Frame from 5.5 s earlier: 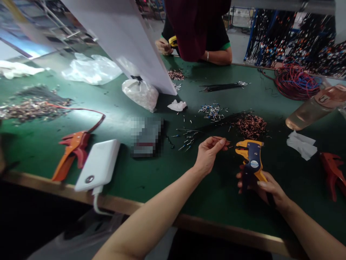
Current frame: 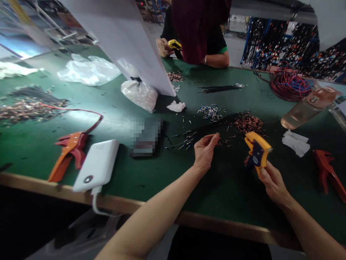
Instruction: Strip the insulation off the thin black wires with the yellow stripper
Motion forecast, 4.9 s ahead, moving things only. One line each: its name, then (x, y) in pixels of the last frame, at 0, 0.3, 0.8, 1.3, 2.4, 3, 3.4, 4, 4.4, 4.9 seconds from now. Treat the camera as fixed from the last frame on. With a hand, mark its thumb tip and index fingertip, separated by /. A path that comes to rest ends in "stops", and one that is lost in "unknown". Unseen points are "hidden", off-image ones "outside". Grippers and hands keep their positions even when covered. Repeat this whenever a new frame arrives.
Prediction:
yellow and navy wire stripper: (257, 158) (257, 157) (251, 156) (250, 155) (262, 151) (262, 153) (259, 155) (252, 158) (249, 160) (249, 162)
thin black wire: (196, 140) (201, 144) (200, 152) (204, 155) (210, 153) (209, 150) (197, 139) (196, 140) (203, 143) (204, 144)
left hand: (220, 134)/(218, 135) (227, 140)/(226, 142) (232, 145)/(233, 148) (237, 150)/(239, 151) (243, 156)/(241, 160) (240, 151)/(240, 157) (219, 132)/(222, 139) (222, 134)/(221, 140) (224, 138)/(224, 144) (226, 139)/(225, 145)
right hand: (256, 169)/(246, 158) (247, 172)/(244, 160) (242, 172)/(240, 164) (241, 171)/(240, 164) (258, 164)/(247, 155) (257, 170)/(248, 159) (258, 168)/(247, 160) (255, 175)/(240, 165) (251, 178)/(237, 167) (249, 178)/(237, 170)

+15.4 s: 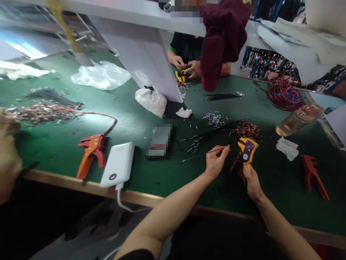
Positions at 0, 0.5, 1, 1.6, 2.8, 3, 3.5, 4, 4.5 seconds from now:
yellow and navy wire stripper: (246, 157) (243, 157) (244, 159) (254, 156) (243, 161) (242, 162) (241, 162) (243, 164) (247, 161)
thin black wire: (205, 154) (207, 157) (210, 159) (210, 151) (203, 140) (206, 141) (207, 142) (209, 143) (202, 141)
left hand: (229, 147)/(230, 151) (231, 150)/(233, 155) (235, 154)/(236, 158) (231, 147)/(232, 155) (221, 137)/(220, 143) (224, 139)/(222, 145) (224, 141)/(223, 147) (226, 142)/(224, 147) (221, 138)/(220, 143)
right hand: (243, 165)/(235, 164) (237, 167)/(233, 164) (240, 167)/(237, 170) (250, 165)/(242, 162) (243, 175)/(233, 168) (241, 176)/(231, 169) (239, 175)/(231, 169) (240, 174)/(233, 175) (243, 173)/(236, 168)

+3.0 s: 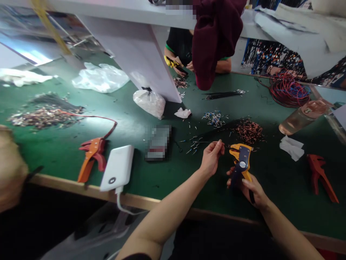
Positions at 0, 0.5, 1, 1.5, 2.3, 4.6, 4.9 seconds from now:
yellow and navy wire stripper: (243, 165) (242, 165) (244, 166) (248, 163) (220, 185) (220, 185) (258, 157)
left hand: (223, 140)/(222, 146) (224, 142)/(223, 148) (225, 143)/(224, 149) (220, 139)/(219, 144) (220, 139)/(220, 143) (223, 140)/(217, 140) (224, 143)/(220, 144)
right hand: (242, 180)/(232, 171) (240, 179)/(231, 171) (241, 177)/(233, 177) (244, 176)/(237, 170) (225, 196)/(223, 175) (225, 192)/(226, 172) (248, 173)/(242, 161)

